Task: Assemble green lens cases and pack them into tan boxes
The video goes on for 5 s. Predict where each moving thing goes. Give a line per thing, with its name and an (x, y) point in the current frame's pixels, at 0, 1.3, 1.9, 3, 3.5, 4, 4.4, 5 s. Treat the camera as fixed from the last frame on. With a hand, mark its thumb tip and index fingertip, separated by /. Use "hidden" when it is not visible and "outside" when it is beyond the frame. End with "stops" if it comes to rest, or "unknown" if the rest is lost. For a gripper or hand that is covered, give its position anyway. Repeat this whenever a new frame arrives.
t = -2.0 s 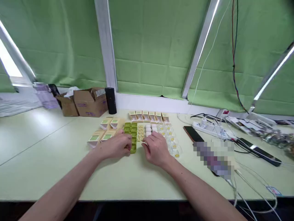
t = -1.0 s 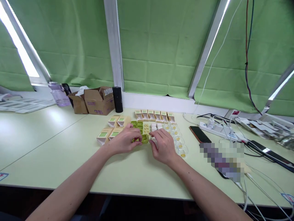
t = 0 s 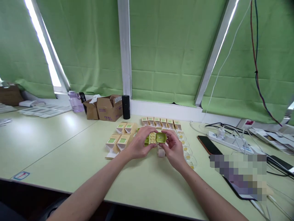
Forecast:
green plastic case shell: (161, 138) (155, 140) (158, 139) (147, 130) (147, 130) (149, 132) (152, 135) (153, 136)
left hand: (156, 144)/(158, 133) (153, 135)/(151, 147) (152, 142)/(153, 136) (150, 137)/(146, 126) (150, 137)/(145, 126) (150, 139)/(148, 128) (151, 141)/(151, 130) (153, 143)/(152, 132)
right hand: (160, 142)/(162, 133) (158, 145)/(157, 134) (160, 143)/(160, 136) (157, 151)/(154, 152) (158, 152)/(156, 153) (162, 139)/(161, 139) (163, 134)/(162, 133) (161, 137)/(162, 134)

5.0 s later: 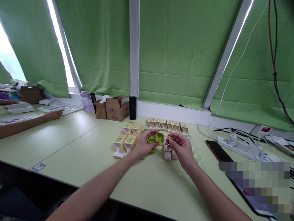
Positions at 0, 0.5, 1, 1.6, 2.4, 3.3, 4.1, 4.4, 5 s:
left hand: (159, 144)/(159, 133) (160, 146)/(160, 134) (162, 148)/(163, 137) (161, 149)/(162, 138) (160, 144)/(160, 134) (158, 141)/(158, 142) stops
right hand: (168, 139)/(169, 136) (167, 142)/(165, 140) (168, 142)/(164, 141) (166, 142)/(164, 144) (167, 147)/(164, 137) stops

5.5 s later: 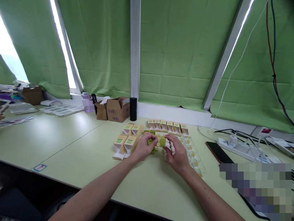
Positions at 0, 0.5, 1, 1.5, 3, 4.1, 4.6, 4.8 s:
left hand: (157, 140)/(156, 143) (153, 135)/(153, 137) (161, 147)/(161, 134) (160, 145)/(162, 136) (159, 144)/(162, 136) (160, 144)/(162, 135) (158, 139)/(157, 139) (158, 138)/(156, 141)

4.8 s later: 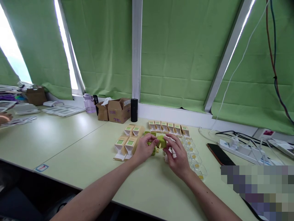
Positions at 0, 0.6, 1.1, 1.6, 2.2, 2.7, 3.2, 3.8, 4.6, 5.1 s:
green plastic case shell: (161, 142) (165, 141) (163, 144) (156, 133) (152, 131) (153, 133) (155, 132) (155, 132) (158, 131) (160, 135)
white rounded plastic block: hidden (168, 159) (168, 159) (168, 159) (168, 159) (167, 159) (171, 138) (168, 134) (168, 134) (167, 136)
left hand: (159, 139)/(157, 143) (160, 146)/(161, 134) (157, 148)/(167, 141) (158, 140)/(155, 129) (153, 134)/(153, 131) (154, 137)/(154, 133) (155, 135)/(156, 136) (154, 133)/(156, 134) (160, 134)/(160, 126) (163, 138)/(162, 130)
right hand: (168, 148)/(164, 138) (169, 144)/(167, 135) (165, 145)/(167, 136) (171, 144)/(172, 146) (169, 159)/(168, 154) (171, 160)/(169, 156) (174, 138)/(171, 138) (169, 134)/(171, 131) (169, 134)/(168, 130) (166, 136)/(167, 133)

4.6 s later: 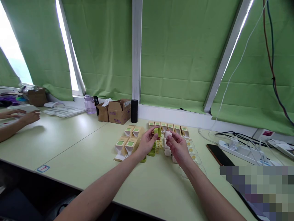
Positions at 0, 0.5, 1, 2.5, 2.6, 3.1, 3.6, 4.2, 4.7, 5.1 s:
green plastic case shell: (158, 132) (160, 136) (161, 137) (161, 138) (161, 137) (160, 139) stops
white rounded plastic block: (168, 135) (166, 137) (166, 138) (165, 139) (165, 138) (164, 141) (164, 141) (163, 143) stops
left hand: (160, 135)/(160, 127) (163, 139)/(162, 131) (163, 141)/(162, 133) (164, 143)/(161, 133) (164, 142)/(161, 132) (164, 141)/(166, 141) (165, 142)/(167, 134) (164, 142)/(167, 135) (164, 141)/(164, 135) (163, 142)/(163, 135)
right hand: (169, 135)/(168, 131) (166, 137)/(167, 134) (165, 138)/(165, 136) (164, 138)/(164, 138) (164, 137)/(163, 138) (166, 144)/(163, 137) (167, 146)/(163, 137) stops

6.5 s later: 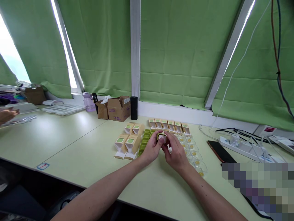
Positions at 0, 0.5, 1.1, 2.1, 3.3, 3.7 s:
green plastic case shell: (162, 136) (164, 137) (166, 138) (157, 131) (153, 129) (153, 128)
white rounded plastic block: (163, 139) (168, 134) (170, 137) (162, 132) (158, 129) (157, 130)
clear cover with yellow dot: hidden hidden hidden (189, 169) (170, 132) (168, 136)
left hand: (164, 138)/(164, 132) (158, 134)/(158, 128) (162, 143)/(167, 134) (158, 131)/(159, 137) (154, 128)/(155, 134) (154, 129)/(155, 135)
right hand: (165, 144)/(164, 132) (167, 141)/(169, 134) (170, 135)/(167, 137) (180, 137)/(180, 139) (174, 132)/(175, 130) (173, 132)/(172, 133)

